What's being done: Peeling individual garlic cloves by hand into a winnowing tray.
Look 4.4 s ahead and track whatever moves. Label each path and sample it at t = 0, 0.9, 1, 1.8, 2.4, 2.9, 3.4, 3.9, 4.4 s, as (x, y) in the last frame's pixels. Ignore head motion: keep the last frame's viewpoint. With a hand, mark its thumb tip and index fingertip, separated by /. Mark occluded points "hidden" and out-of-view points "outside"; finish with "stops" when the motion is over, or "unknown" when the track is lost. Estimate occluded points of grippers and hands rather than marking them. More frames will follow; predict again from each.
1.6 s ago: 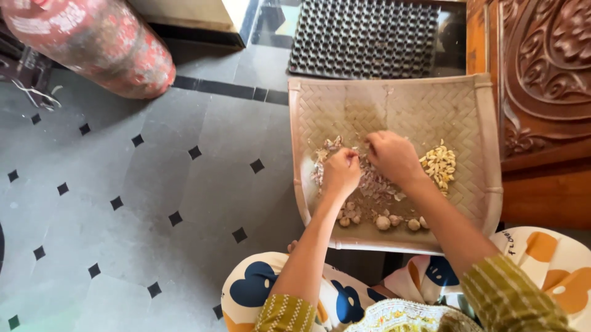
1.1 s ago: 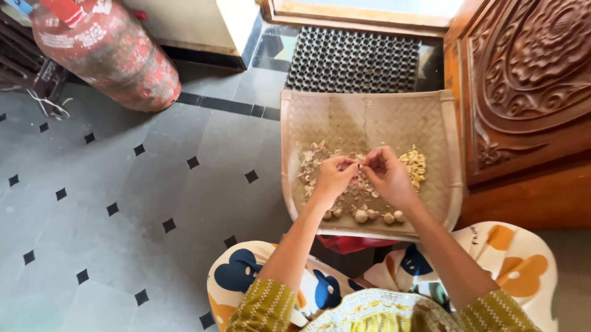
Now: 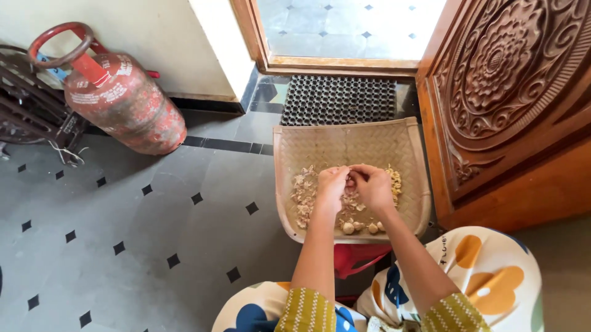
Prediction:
small garlic clove: (349, 172) (343, 157) stops
left hand: (347, 168)/(351, 172) (342, 155)/(343, 158) (343, 155)/(344, 159) (333, 155)/(335, 159) (337, 157)/(339, 159) (341, 157)/(344, 160) (323, 157)/(327, 159) (332, 148)/(334, 155) (332, 151)/(334, 156)
right hand: (354, 173)/(351, 169) (350, 159)/(346, 156) (352, 157)/(346, 155) (351, 157)/(344, 156) (348, 161)/(343, 161) (347, 158)/(340, 157) (352, 155)/(343, 155) (347, 162)/(343, 157) (348, 158)/(343, 156)

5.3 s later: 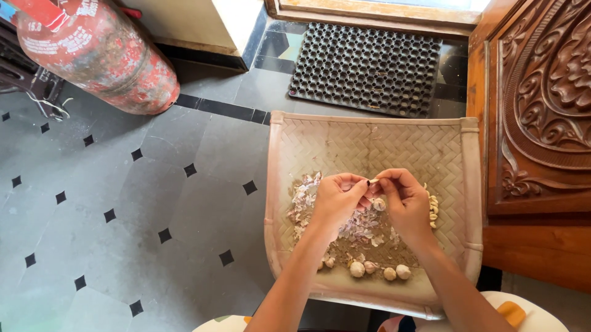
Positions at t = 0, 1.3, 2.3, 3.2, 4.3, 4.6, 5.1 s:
left hand: (364, 181)/(369, 184) (367, 179)/(371, 179) (368, 182)/(370, 182) (368, 180)/(372, 181) (367, 182)/(367, 184) (370, 186)/(368, 188) (371, 193)/(365, 194)

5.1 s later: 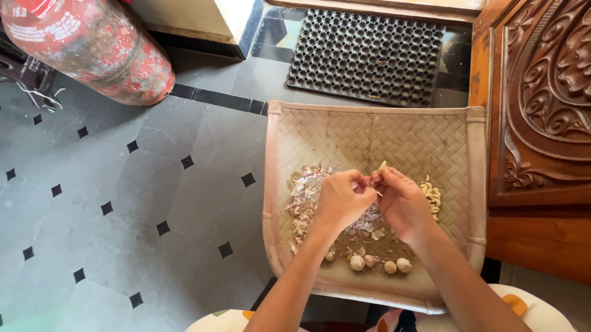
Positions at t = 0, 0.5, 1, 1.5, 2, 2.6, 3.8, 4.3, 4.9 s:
small garlic clove: (381, 167) (371, 170) (364, 169) (365, 173) stops
left hand: (372, 187)/(365, 189) (364, 169)/(361, 173) (358, 167)/(361, 172) (361, 169)/(364, 173) (347, 171)/(353, 166) (364, 173)/(364, 175) (351, 172)/(355, 168) (362, 174)/(362, 172) (360, 175)/(360, 175)
right hand: (386, 171)/(380, 174) (376, 175)/(370, 174) (387, 185)/(380, 195) (373, 177)/(372, 173) (377, 173)/(371, 175) (374, 176)/(370, 169) (369, 178)/(366, 170) (369, 181)/(365, 168) (371, 183)/(363, 170)

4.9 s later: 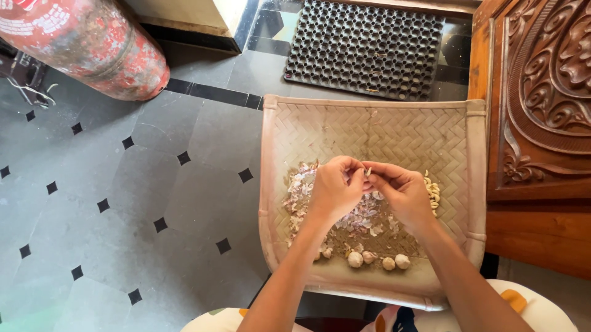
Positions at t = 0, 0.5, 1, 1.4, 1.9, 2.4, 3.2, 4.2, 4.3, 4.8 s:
small garlic clove: (368, 172) (370, 169) (426, 175) hidden hidden hidden hidden hidden hidden hidden
partial garlic bulb: (377, 195) (377, 195) (377, 195) (377, 195) (375, 190) (373, 186) (363, 187) (355, 180) (355, 179) (357, 192)
left hand: (361, 170)/(361, 170) (360, 167)/(359, 171) (358, 177)/(359, 177) (349, 177)/(346, 179) (344, 171)/(337, 177) (333, 178)/(336, 174) (333, 181)/(336, 175) (354, 182)/(349, 182) (354, 184)/(350, 184) (345, 179)/(348, 181)
right hand: (372, 178)/(364, 164) (372, 176)/(364, 164) (426, 176)/(428, 170) (393, 186)/(391, 180) (360, 208)/(356, 203) (369, 190)/(367, 181) (358, 192)/(358, 187) (362, 184)/(358, 178) (361, 185)/(358, 180) (357, 180)/(349, 179)

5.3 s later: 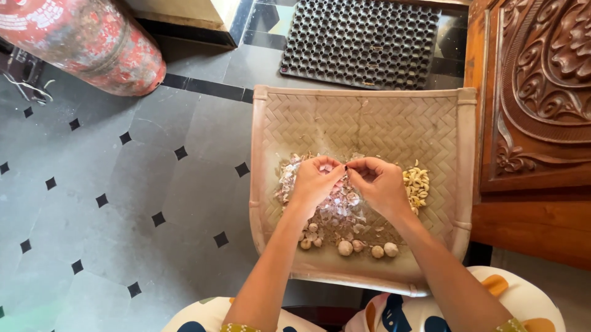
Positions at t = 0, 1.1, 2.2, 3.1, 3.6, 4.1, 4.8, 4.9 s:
small garlic clove: (346, 168) (352, 172) (332, 182) (345, 173) (344, 170) stops
left hand: (343, 168)/(343, 170) (349, 174)/(348, 178) (319, 176)/(325, 175) (339, 175)/(343, 170) (339, 171)/(343, 168) (338, 168)/(340, 163) (341, 169)/(343, 166) (342, 167)/(347, 167)
right hand: (350, 172)/(347, 168) (351, 183)/(350, 170) (338, 186)/(338, 181) (350, 173)/(345, 166) (352, 172)/(346, 166) (350, 173)/(346, 172) stops

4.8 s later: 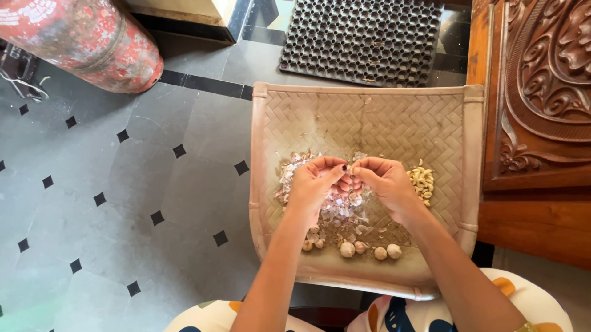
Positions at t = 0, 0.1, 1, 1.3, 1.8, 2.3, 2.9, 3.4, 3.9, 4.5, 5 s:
small garlic clove: (350, 169) (349, 168) (336, 158) (341, 161) (347, 165) (351, 167) (349, 166) (353, 169) (351, 160) (355, 161) (356, 162)
left hand: (344, 169)/(346, 166) (344, 167)/(349, 167) (331, 158)/(337, 162) (334, 159)/(341, 163) (339, 164)/(344, 170) (344, 168)/(349, 172) (343, 164)/(347, 170) (347, 166)/(352, 173) (343, 160)/(352, 164) (351, 164)/(354, 162) (351, 162)/(354, 163)
right hand: (356, 170)/(350, 174) (355, 169)/(350, 172) (350, 186)/(347, 180) (359, 173)/(351, 167) (352, 170)/(352, 160) (358, 168)/(357, 165) (359, 167)/(356, 160) (359, 168)/(360, 163) (361, 162)/(361, 154) (363, 161)/(361, 156) (363, 163)/(357, 161)

